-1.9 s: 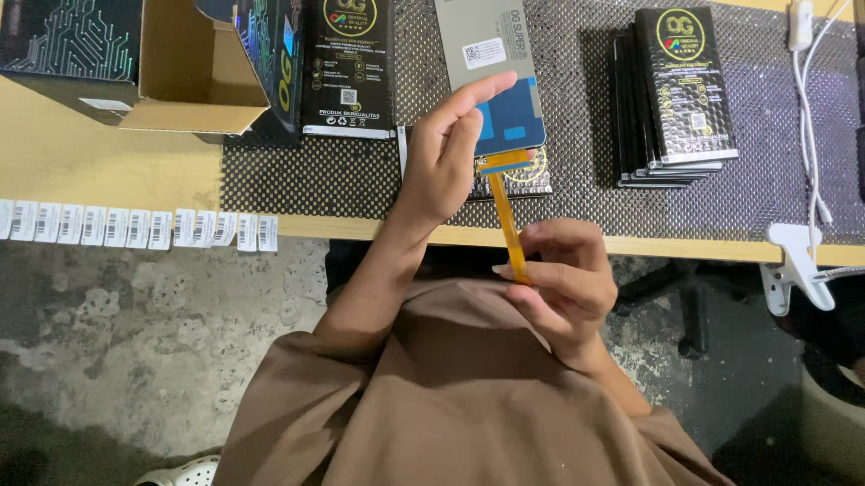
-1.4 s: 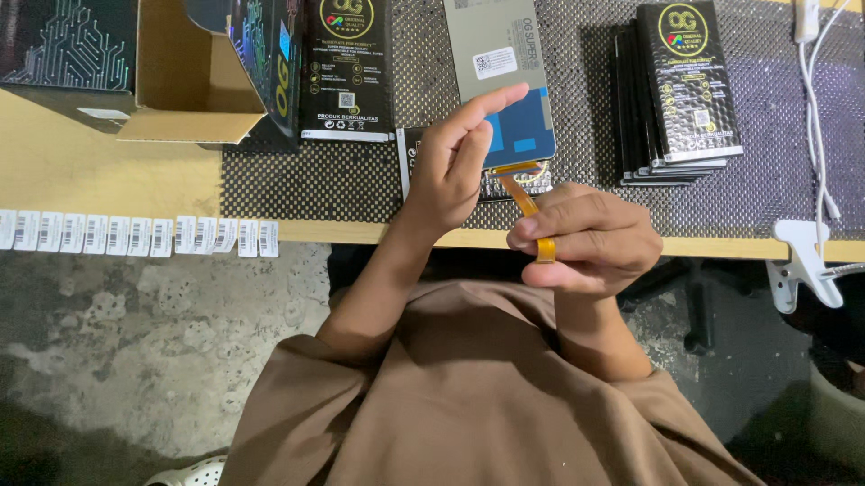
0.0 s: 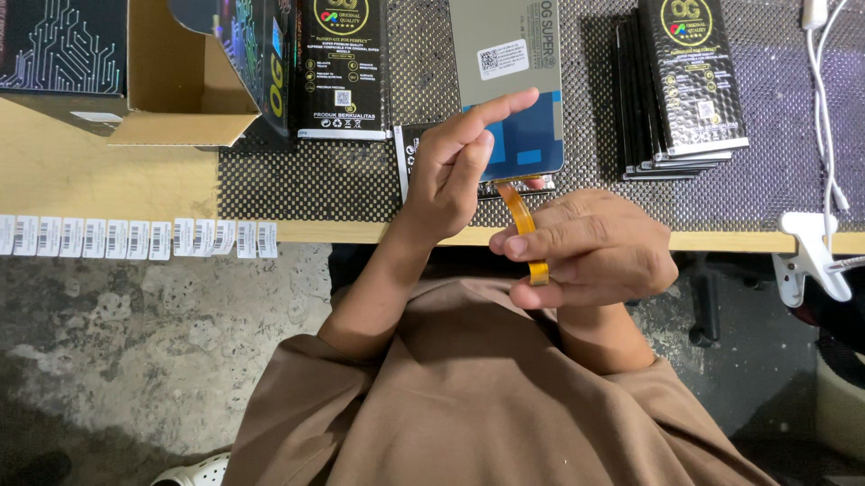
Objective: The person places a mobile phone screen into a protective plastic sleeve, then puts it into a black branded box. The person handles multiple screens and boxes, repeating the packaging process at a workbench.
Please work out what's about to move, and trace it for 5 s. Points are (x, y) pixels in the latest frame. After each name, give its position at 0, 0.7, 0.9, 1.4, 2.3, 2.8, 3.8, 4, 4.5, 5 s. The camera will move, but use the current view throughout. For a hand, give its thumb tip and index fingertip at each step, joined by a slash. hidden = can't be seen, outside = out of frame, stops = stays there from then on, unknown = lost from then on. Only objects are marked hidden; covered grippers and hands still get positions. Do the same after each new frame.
phone screen with orange flex cable: (506, 61) (554, 70) (554, 99) (548, 72) (574, 112) (558, 112) (519, 55) (489, 51) (488, 59) (538, 86)
clear printed protective film: hidden hidden hidden hidden (574, 112) (558, 112) (467, 215) (440, 182) (418, 211) (503, 235)
left hand: (489, 130)/(534, 99) (509, 149)/(549, 108) (511, 179)/(545, 135) (516, 171)/(474, 60) (517, 214)/(520, 207) (522, 219)/(523, 219) (508, 173)/(512, 193) (461, 183)/(484, 187) (458, 166)/(481, 181) (516, 200)/(508, 171)
right hand: (509, 294)/(524, 265) (564, 162)/(631, 142) (581, 97)/(624, 84) (549, 140)/(568, 75) (599, 126)/(608, 104) (646, 28)/(653, 47) (437, 296)/(434, 292) (400, 257)/(391, 239) (374, 307)/(366, 293) (566, 223)/(606, 289)

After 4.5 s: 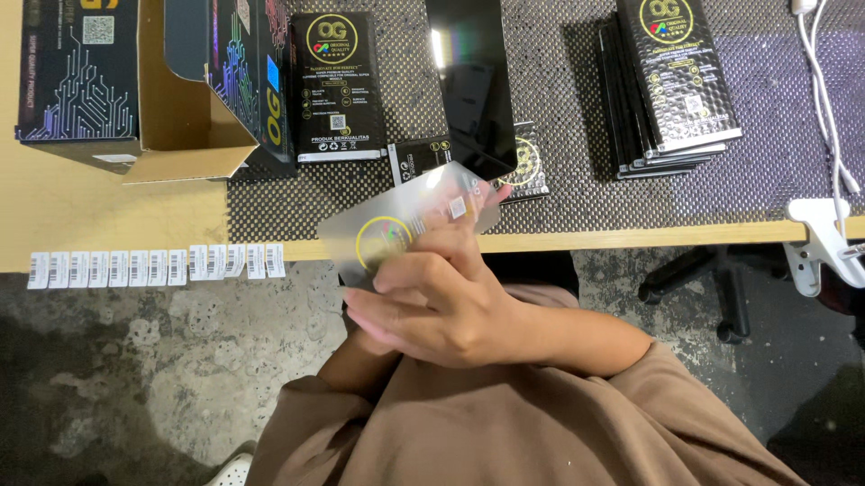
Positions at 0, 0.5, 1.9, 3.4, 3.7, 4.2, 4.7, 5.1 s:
phone screen with orange flex cable: (473, 76) (518, 99) (522, 98) (526, 95) (544, 101) stops
clear printed protective film: (403, 229) (482, 247) (588, 198) (578, 178) (573, 131) (566, 114) (547, 106) (548, 103)
left hand: (452, 180)/(477, 192) (506, 210)/(497, 182) (502, 214)/(490, 166) (502, 197)/(494, 174) (506, 206)/(502, 180) (509, 211)/(500, 174) (507, 204)/(504, 171) (514, 207)/(504, 175)
right hand: (364, 324)/(358, 310) (542, 232)/(583, 294) (724, 162)/(715, 168) (708, 144)/(710, 157) (701, 85)/(696, 96) (683, 48)/(688, 66) (614, 190)/(599, 186) (535, 222)/(511, 192)

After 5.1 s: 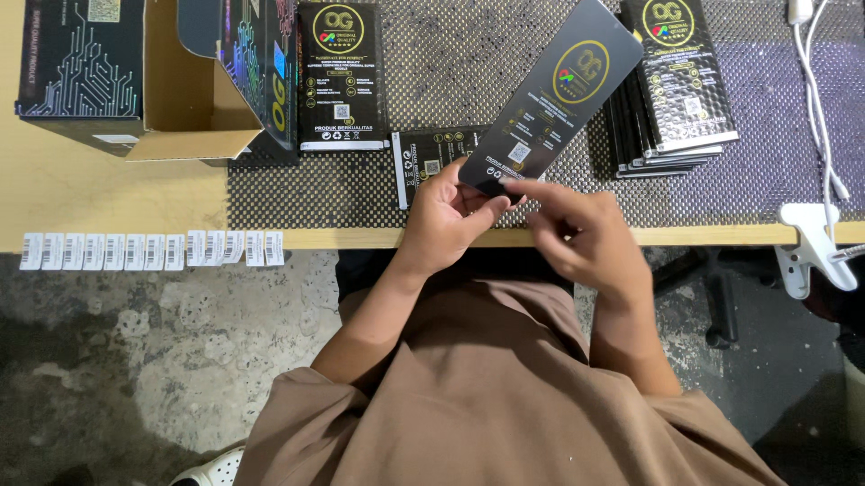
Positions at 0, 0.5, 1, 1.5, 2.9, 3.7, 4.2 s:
phone screen with orange flex cable: (551, 101) (555, 106) (549, 100) (569, 113) (494, 115) (449, 136) (455, 115)
clear printed protective film: (551, 101) (555, 106) (549, 100) (569, 113) hidden hidden hidden
left hand: (515, 203)/(506, 172) (517, 207)/(508, 179) (510, 207)/(496, 181) (514, 215)/(508, 171) (518, 207)/(486, 123) (450, 248)/(448, 147) (458, 216)/(459, 125)
right hand: (536, 218)/(513, 188) (636, 146)/(625, 112) (527, 185)/(519, 161) (540, 185)/(542, 159) (475, 199)/(483, 145) (484, 297)/(472, 282) (340, 393)/(303, 309)

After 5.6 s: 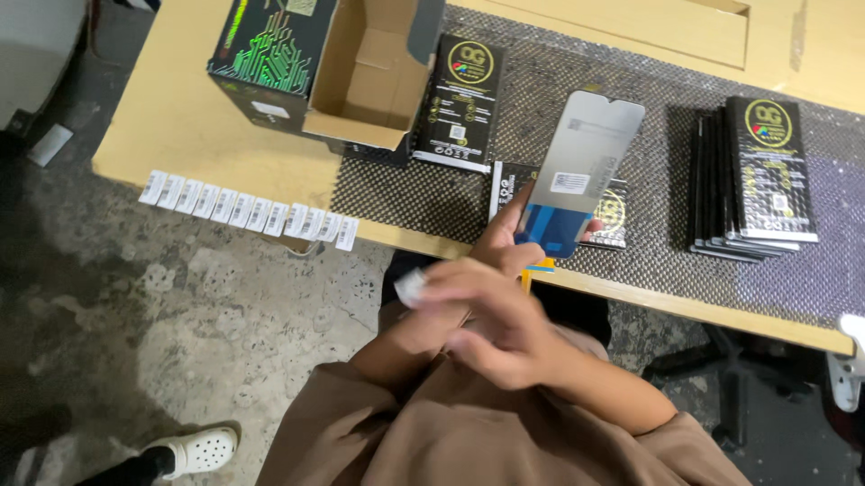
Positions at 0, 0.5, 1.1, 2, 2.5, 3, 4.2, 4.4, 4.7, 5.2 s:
phone screen with orange flex cable: (578, 173) (579, 183) (575, 181) (574, 187) (567, 179) (605, 202) (760, 256) (790, 256) (745, 237) (656, 230)
clear printed protective film: hidden hidden hidden hidden hidden hidden (760, 256) (790, 256) (745, 237) (656, 230)
black OG bubble sleeve: (558, 205) (558, 205) (558, 205) (558, 205) (558, 205) (558, 205) (566, 219) (577, 238) (586, 252) (588, 247)
white barcode sticker: (411, 288) (595, 173) (587, 166) (581, 169) (560, 159) (604, 188) hidden hidden hidden hidden
left hand: (541, 260)/(564, 176) (549, 248)/(554, 187) (552, 232)/(563, 183) (547, 240)/(560, 191) (544, 238)/(566, 185) (565, 303)/(588, 209) (589, 269)/(621, 177) (606, 290)/(637, 199) (604, 306)/(644, 208) (611, 290)/(638, 188)
right hand: (453, 342)/(423, 290) (589, 173)/(609, 122) (575, 169)/(621, 118) (604, 154)/(733, 116) (585, 285)/(602, 263) (653, 352)/(630, 298) (741, 279)/(766, 268) (768, 289)/(797, 252) (723, 265)/(752, 240) (639, 265)/(637, 240)

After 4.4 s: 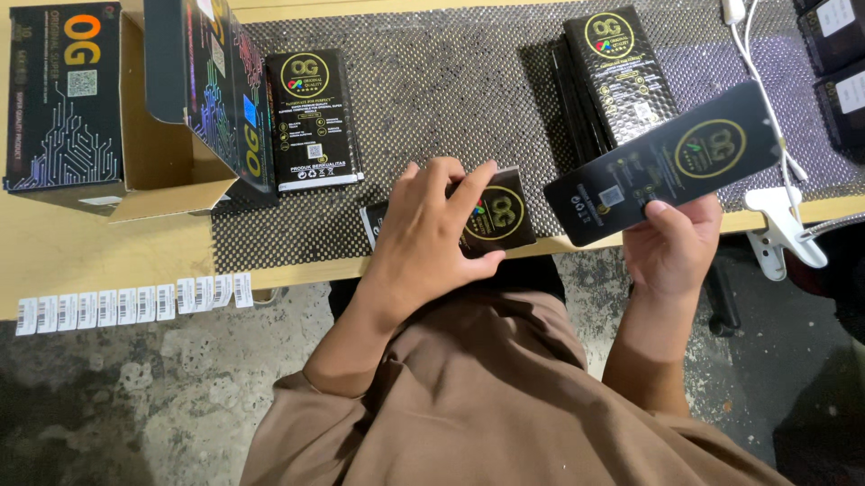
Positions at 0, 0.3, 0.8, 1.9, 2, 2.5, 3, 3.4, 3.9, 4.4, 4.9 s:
phone screen with orange flex cable: (662, 163) (621, 158) (541, 179) hidden hidden hidden hidden hidden hidden hidden hidden
clear printed protective film: (662, 163) (621, 158) (541, 179) hidden hidden hidden hidden hidden hidden hidden hidden
black OG bubble sleeve: (451, 221) (466, 232) (473, 223) (485, 211) (494, 197) (676, 66) (627, 87) stops
black OG bubble sleeve: (311, 119) (311, 119) (311, 119) (311, 119) (311, 119) (314, 119) (341, 128) (359, 137) (357, 130) (389, 145) (436, 183)
left hand: (505, 258)/(492, 164) (508, 274)/(504, 169) (511, 256)/(483, 156) (511, 245)/(433, 140) (497, 237)/(431, 139) (421, 189)/(382, 146) (397, 188)/(364, 144) (373, 181)/(353, 140) (383, 184)/(346, 137) (397, 193)/(361, 131) (423, 227)/(404, 142)
right hand: (653, 202)/(669, 157) (610, 192)/(628, 158) (538, 219)/(529, 195) (479, 273)/(480, 248) (510, 243)/(516, 199) (685, 79)/(726, 47) (638, 98)/(668, 79) (604, 115)/(684, 52) (589, 154)/(652, 81) (532, 188)/(538, 159) (514, 167)/(523, 161)

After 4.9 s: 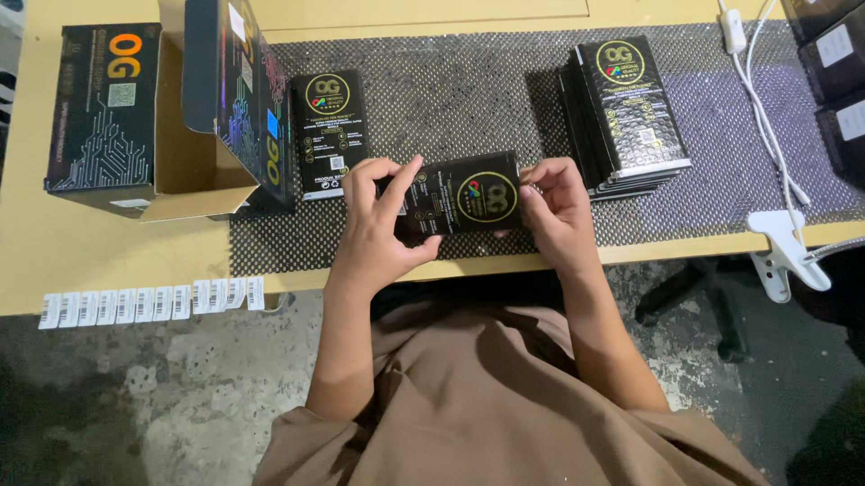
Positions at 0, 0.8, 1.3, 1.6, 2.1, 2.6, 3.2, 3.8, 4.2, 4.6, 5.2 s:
black OG bubble sleeve: (449, 197) (452, 210) (451, 198) (372, 191) stops
phone screen with orange flex cable: hidden (564, 210) (590, 195) (548, 215) (475, 102) (453, 110) (463, 116) (459, 117) (453, 115) (440, 115) (421, 113)
left hand: (434, 239)/(420, 157) (439, 246)/(433, 179) (459, 232)/(434, 179) (460, 235)/(493, 220) (450, 167)/(476, 168) (436, 157)/(458, 141) (445, 166)/(467, 159) (441, 168)/(458, 173) (437, 166)/(453, 176) (435, 178)/(440, 131) (430, 172)/(426, 126)
right hand: (524, 184)/(533, 179) (569, 211)/(570, 223) (648, 203)/(633, 235) (589, 170)/(598, 203) (466, 195)/(473, 181) (457, 210)/(456, 207) (465, 223)/(467, 214) (463, 223)/(472, 231) (482, 212)/(488, 240) (473, 206)/(470, 236) (446, 238)/(443, 249)

